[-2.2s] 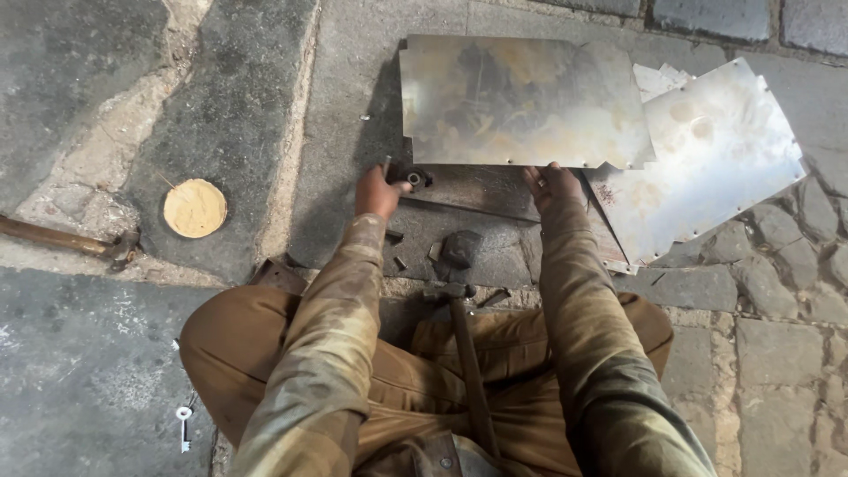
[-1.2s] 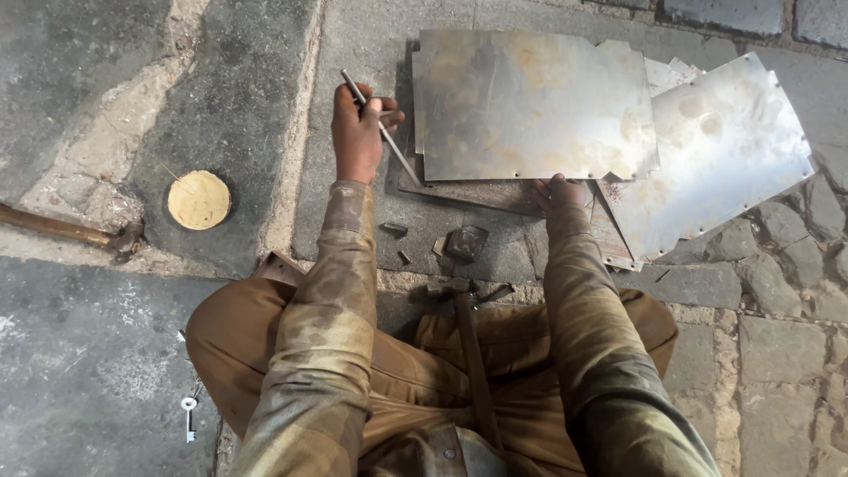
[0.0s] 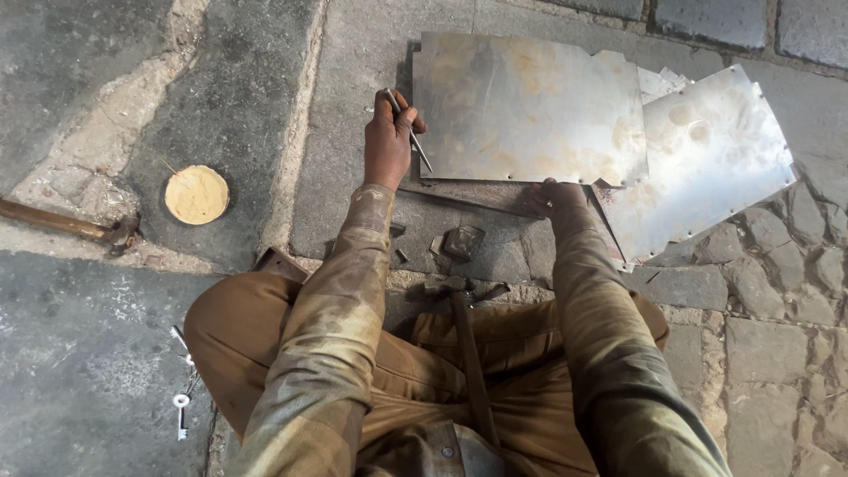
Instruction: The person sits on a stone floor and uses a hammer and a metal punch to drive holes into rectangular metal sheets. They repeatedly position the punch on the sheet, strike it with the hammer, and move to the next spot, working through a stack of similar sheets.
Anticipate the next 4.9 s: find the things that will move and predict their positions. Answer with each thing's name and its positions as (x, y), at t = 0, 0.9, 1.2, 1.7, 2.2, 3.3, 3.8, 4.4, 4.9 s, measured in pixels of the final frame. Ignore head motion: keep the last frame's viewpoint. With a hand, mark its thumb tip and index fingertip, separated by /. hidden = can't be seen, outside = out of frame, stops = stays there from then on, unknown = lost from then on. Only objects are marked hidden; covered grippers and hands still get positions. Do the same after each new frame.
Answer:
notched rectangular metal sheet: (529, 109) (511, 113) (511, 113) (511, 113) (506, 107) (433, 63) (441, 64) (428, 65) (428, 65)
thin metal punch: (409, 130) (445, 132) (433, 139) (418, 144) (364, 92) (373, 155) (377, 155) (392, 130) (428, 135)
ball-peen hammer: (469, 347) (534, 200) (512, 189) (492, 240) (474, 343) (474, 343) (474, 343) (474, 335) (481, 309)
left hand: (411, 108)/(406, 110) (458, 134)/(457, 136) (453, 133)/(450, 136) (437, 131)/(442, 138) (380, 85)/(370, 82) (395, 157)/(393, 160) (396, 152)/(395, 157) (389, 106)/(384, 108) (439, 125)/(436, 123)
right hand: (543, 184)/(543, 181) (528, 277)/(553, 219) (524, 230)/(545, 159) (501, 274)/(500, 228) (478, 213)/(474, 213) (481, 177)/(481, 175) (478, 172)/(480, 169) (479, 334)/(471, 318) (481, 325)/(482, 295)

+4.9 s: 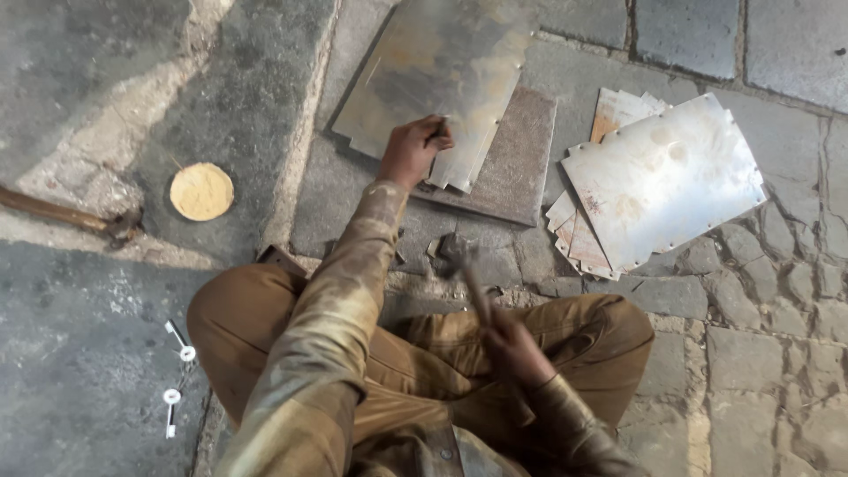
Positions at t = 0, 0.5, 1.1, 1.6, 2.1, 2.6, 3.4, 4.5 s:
notched rectangular metal sheet: (441, 77) (441, 77) (441, 77) (449, 86) (485, 85) stops
thin metal punch: (437, 143) (444, 149) (443, 148) (361, 192) (392, 159) (384, 155) (402, 138) (453, 138)
ball-peen hammer: (482, 311) (511, 167) (477, 303) (473, 338) (473, 338) (473, 338) (473, 338) (496, 168)
left hand: (448, 134)/(445, 133) (462, 151)/(450, 142) (453, 136)/(450, 136) (340, 127)/(339, 134) (407, 165)/(405, 165) (396, 158)/(396, 159) (392, 119)/(387, 116) (466, 148)/(460, 142)
right hand: (483, 327)/(483, 299) (523, 219)/(538, 153) (479, 323)/(479, 290) (469, 196)/(459, 194) (523, 196)/(525, 194) (514, 194)/(518, 194) (483, 288)/(480, 278) (516, 220)/(537, 154)

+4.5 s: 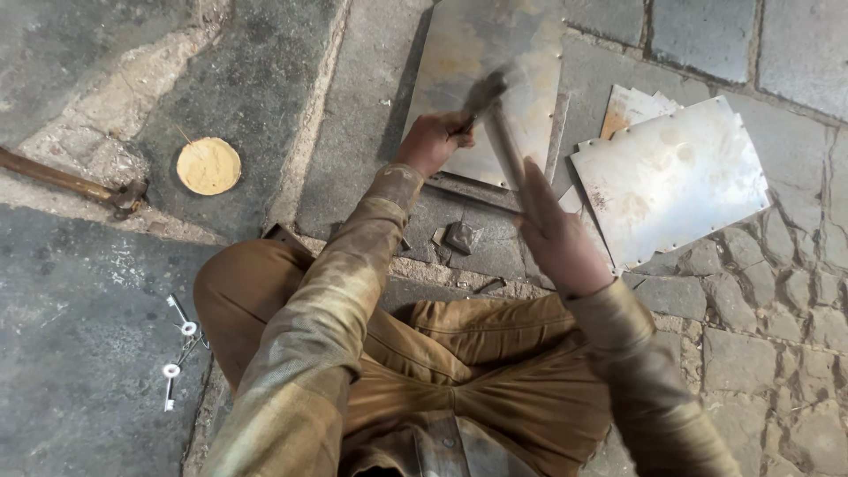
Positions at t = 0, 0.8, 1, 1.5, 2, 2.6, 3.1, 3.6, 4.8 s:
notched rectangular metal sheet: (488, 80) (488, 80) (481, 73) (507, 87) (389, 73) (393, 73) (398, 68) (382, 69) (382, 69)
thin metal punch: (462, 130) (445, 111) (390, 73) (412, 119) (384, 148) (390, 146) (384, 108) (406, 131) (457, 144)
ball-peen hammer: (513, 162) (484, 300) (484, 315) (484, 315) (484, 315) (484, 315) (484, 315) (481, 318) (510, 174)
left hand: (474, 141)/(469, 134) (455, 89)/(456, 99) (400, 71)/(398, 83) (430, 113)/(423, 129) (402, 152)/(396, 159) (405, 149)/(398, 154) (394, 113)/(395, 113) (406, 110)/(401, 109) (465, 143)/(462, 144)
right hand: (526, 216)/(552, 149) (483, 301)/(487, 309) (479, 205)/(471, 206) (517, 177)/(516, 177) (470, 172)/(464, 182) (467, 171)/(469, 171) (480, 173)/(476, 171) (476, 341)/(490, 303) (516, 226)/(522, 166)

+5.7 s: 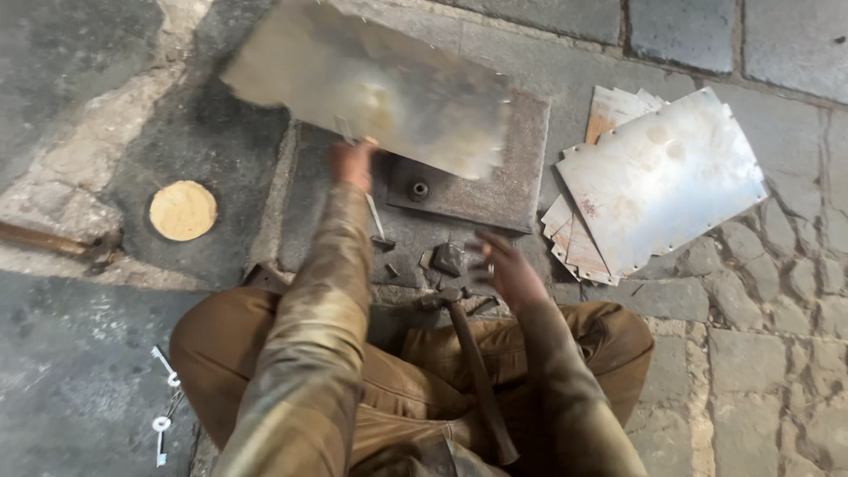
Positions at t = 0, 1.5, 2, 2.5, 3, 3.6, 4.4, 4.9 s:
notched rectangular metal sheet: (375, 90) (392, 112) (392, 112) (392, 112) (392, 112) (392, 112) (427, 106) (469, 114)
thin metal punch: (370, 201) (381, 139) (408, 137) (445, 140) (446, 161) (429, 145) (355, 214) (364, 197)
ball-peen hammer: (473, 360) (476, 341) (480, 326) (508, 174) (501, 213) (500, 258) (468, 338) (468, 338)
left hand: (374, 147)/(367, 147) (375, 118)/(368, 118) (426, 119)/(423, 121) (457, 146)/(455, 142) (457, 161)/(456, 156) (448, 143)/(452, 145) (328, 148)/(330, 150) (369, 160)/(370, 162)
right hand: (484, 255)/(477, 238) (470, 349)/(481, 305) (470, 328)/(469, 305) (512, 227)/(526, 158) (494, 253)/(519, 193) (498, 284)/(508, 229) (509, 176)/(509, 177) (531, 195)/(529, 196)

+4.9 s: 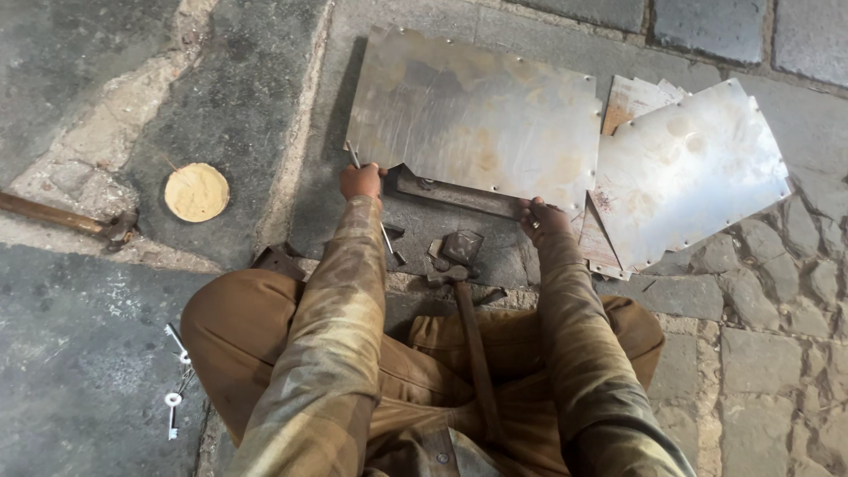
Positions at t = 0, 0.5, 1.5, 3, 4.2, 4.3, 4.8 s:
notched rectangular metal sheet: (474, 119) (477, 119) (471, 126) (482, 130) (524, 127) stops
thin metal punch: (371, 201) (352, 147) (423, 155) (344, 157) (408, 136) (405, 140) (423, 151)
ball-peen hammer: (473, 342) (473, 342) (494, 307) (483, 324) (483, 324) (485, 320) (490, 323)
left hand: (376, 165)/(377, 167) (359, 141)/(360, 153) (448, 134)/(439, 133) (346, 141)/(341, 154) (408, 115)/(404, 113) (410, 112)/(406, 111) (436, 123)/(442, 127)
right hand: (537, 199)/(535, 200) (519, 230)/(516, 233) (486, 329)/(493, 293) (490, 199)/(482, 199) (504, 299)/(496, 294) (486, 335)/(481, 312) (482, 329)/(481, 305)

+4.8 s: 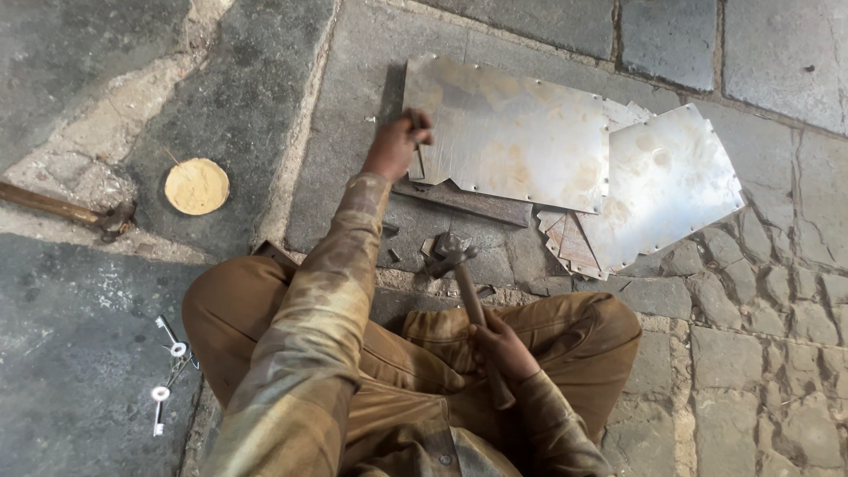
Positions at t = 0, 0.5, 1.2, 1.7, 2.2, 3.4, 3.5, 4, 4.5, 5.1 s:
notched rectangular metal sheet: (507, 133) (507, 133) (507, 133) (518, 142) (517, 150) (529, 144) (526, 143) (508, 143) (482, 132) (461, 123)
thin metal punch: (419, 146) (444, 145) (442, 154) (412, 248) stops
ball-peen hammer: (477, 315) (501, 174) (497, 285) (516, 262) (515, 181) (462, 208) (463, 207) (471, 202) (505, 185) (478, 208)
left hand: (427, 127)/(432, 130) (450, 148)/(451, 154) (443, 116)/(445, 122) (423, 152)/(412, 144) (433, 157)/(418, 158) (444, 167)/(433, 160) (443, 163)/(434, 164) (431, 161)/(411, 150) (394, 139)/(378, 137) (363, 91)/(349, 85)
right hand: (469, 323)/(467, 301) (523, 225)/(536, 164) (455, 286)/(465, 282) (477, 291)/(486, 278) (494, 235)/(522, 192) (470, 250)/(476, 212) (476, 253)/(482, 215) (478, 243)/(487, 206) (488, 231)/(513, 190) (485, 256)/(499, 218)

